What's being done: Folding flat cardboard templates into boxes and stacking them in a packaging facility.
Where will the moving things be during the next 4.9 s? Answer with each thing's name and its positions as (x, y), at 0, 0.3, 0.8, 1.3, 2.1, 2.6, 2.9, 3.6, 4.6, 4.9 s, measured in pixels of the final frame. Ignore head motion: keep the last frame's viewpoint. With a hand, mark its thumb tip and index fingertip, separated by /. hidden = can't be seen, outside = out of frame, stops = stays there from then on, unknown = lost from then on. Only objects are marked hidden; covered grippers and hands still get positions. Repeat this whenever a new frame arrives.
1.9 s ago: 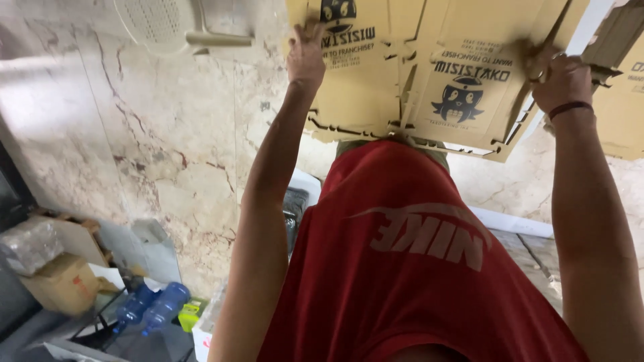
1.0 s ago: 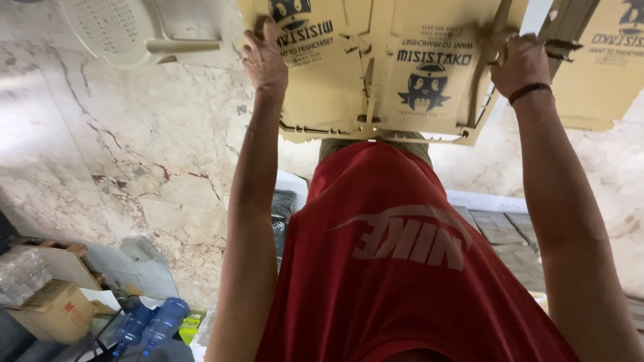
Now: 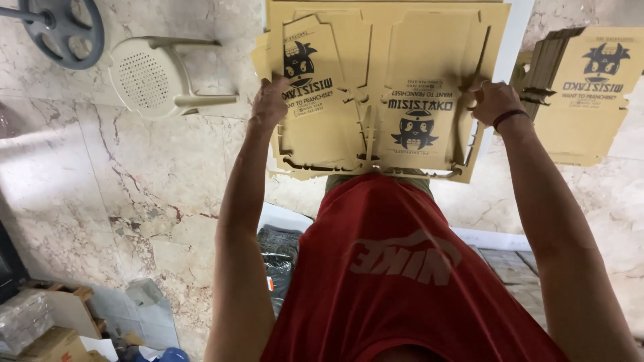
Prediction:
cardboard offcut frame: (374, 90) (378, 85) (386, 89) (384, 94) (412, 75) outside outside outside hidden hidden
printed die-cut box blanks: (310, 99) (310, 99) (310, 99) (310, 99) (310, 99) (310, 99) (310, 99) (310, 99) (322, 103) (320, 110)
left hand: (277, 106)/(288, 89) (275, 93)/(286, 86) (249, 90)/(267, 70) (284, 105)/(286, 87) (268, 71)/(298, 56) outside outside outside (278, 96)/(246, 89) (303, 148)/(272, 147)
right hand: (476, 110)/(475, 102) (498, 97)/(481, 83) (538, 91)/(539, 86) (501, 103)/(484, 93) (575, 71)/(586, 62) unknown

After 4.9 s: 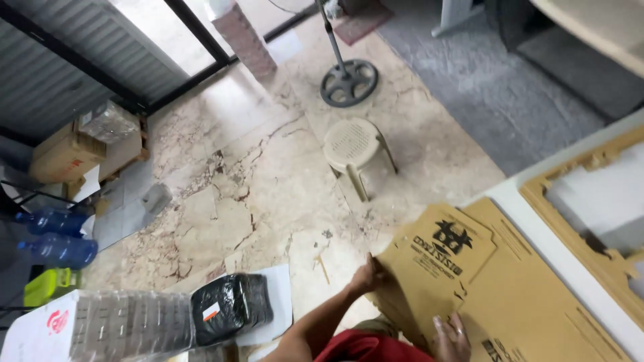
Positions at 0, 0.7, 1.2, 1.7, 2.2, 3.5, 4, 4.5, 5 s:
printed die-cut box blanks: (433, 269) (411, 258) (427, 294) outside outside outside stops
printed two-template cardboard sheet: (518, 307) (518, 307) (518, 307) (518, 307) (518, 307) (486, 289) (471, 276) (476, 272) (474, 267)
left hand: (385, 272)/(368, 246) (366, 268)/(372, 267) (394, 315)/(376, 317) (403, 332)/(409, 325) (371, 335)/(364, 320) (377, 234)/(379, 230) (379, 236)/(378, 233) (381, 238)/(372, 234) (384, 238)/(380, 231)
right hand: (437, 317)/(455, 312) (453, 307)/(456, 300) (427, 323)/(431, 323) outside outside outside outside outside outside

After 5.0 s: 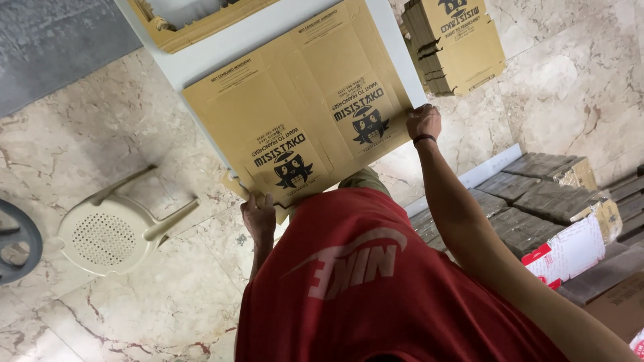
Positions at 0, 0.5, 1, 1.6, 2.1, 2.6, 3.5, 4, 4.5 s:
printed two-template cardboard sheet: (300, 104) (314, 102) (322, 103) (356, 112) (364, 117) (328, 121) (344, 109) (342, 100) (342, 103)
left hand: (271, 195)/(262, 197) (269, 198)/(259, 190) (264, 199)/(259, 196) (295, 200)/(273, 190) (294, 183)/(281, 172) (288, 178)/(263, 166) (391, 146)/(402, 112) (387, 143)/(402, 108) (400, 119)/(394, 75)
right hand: (412, 111)/(415, 114) (414, 108)/(410, 110) (409, 119)/(407, 125) (433, 133)/(432, 139) (443, 138)/(440, 140) (415, 141)/(413, 144) (414, 147)/(409, 159) (416, 144)/(412, 160) (418, 123)/(432, 139)

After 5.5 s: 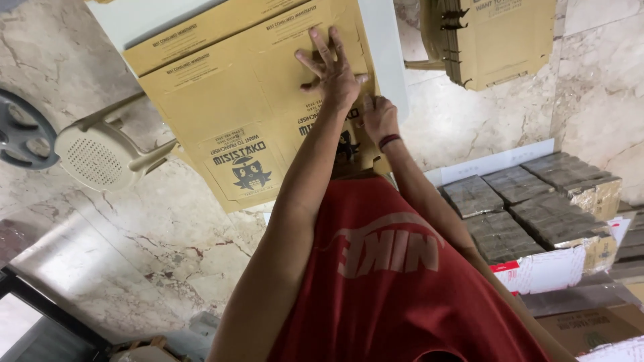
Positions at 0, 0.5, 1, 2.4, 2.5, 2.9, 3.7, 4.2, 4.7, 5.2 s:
printed two-template cardboard sheet: (268, 106) (270, 99) (270, 97) (264, 108) (265, 106) (276, 101) (277, 133) (280, 133) (271, 145) (266, 150)
left hand: (355, 79)/(327, 28) (361, 87)/(331, 34) (330, 95)/(331, 39) (351, 89)/(355, 41) (337, 84)/(354, 43) (328, 84)/(355, 54) (293, 176)/(280, 133) (281, 178)/(279, 139) (261, 170)/(278, 141) (256, 171)/(271, 138)
right hand: (367, 94)/(364, 114) (380, 82)/(370, 103) (380, 67)/(377, 100) (372, 40)/(349, 30) (353, 69)/(376, 84) (408, 184)/(412, 199) (296, 186)/(298, 193) (279, 190)/(288, 198) (271, 199)/(269, 197) (232, 204)/(226, 207)

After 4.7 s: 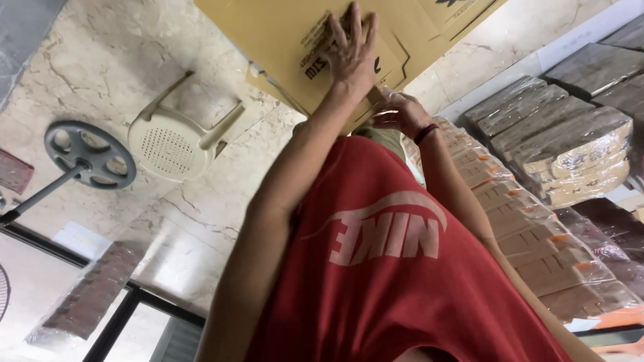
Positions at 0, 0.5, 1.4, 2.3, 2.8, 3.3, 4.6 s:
printed two-template cardboard sheet: (367, 20) (367, 21) outside outside outside outside outside
left hand: (357, 67)/(374, 13) (349, 74)/(364, 11) (292, 76)/(311, 84) (274, 73)/(294, 84) (276, 56)/(302, 71) (263, 65)/(280, 81) (317, 200)/(322, 214)
right hand: (383, 94)/(376, 98) (343, 107)/(333, 119) (317, 79)/(344, 84) (277, 64)/(298, 66) (257, 67)/(297, 65) (254, 60)/(280, 73) (257, 16)/(280, 32)

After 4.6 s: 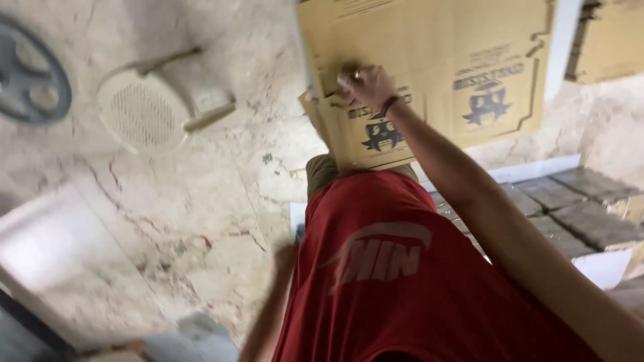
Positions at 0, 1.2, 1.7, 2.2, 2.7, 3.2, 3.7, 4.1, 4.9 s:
printed two-template cardboard sheet: (428, 65) (436, 81) (448, 96) (434, 97) (414, 91) (409, 79) (418, 78) (432, 71) (432, 59)
left hand: (299, 235)/(294, 250) (311, 260)/(304, 263) (360, 275)/(356, 275) (347, 269)/(348, 268) (423, 155)/(430, 136) (419, 153)/(433, 133) (419, 180)/(420, 164) (422, 167)/(404, 164) (391, 78)/(393, 23)
right hand: (340, 74)/(349, 93) (509, 134)/(523, 124) (544, 125)/(555, 113) (467, 144)/(471, 138) (438, 127)/(441, 128) (427, 107)/(441, 121) (435, 105)/(441, 121) (437, 95)/(423, 108) (438, 79)/(430, 96)

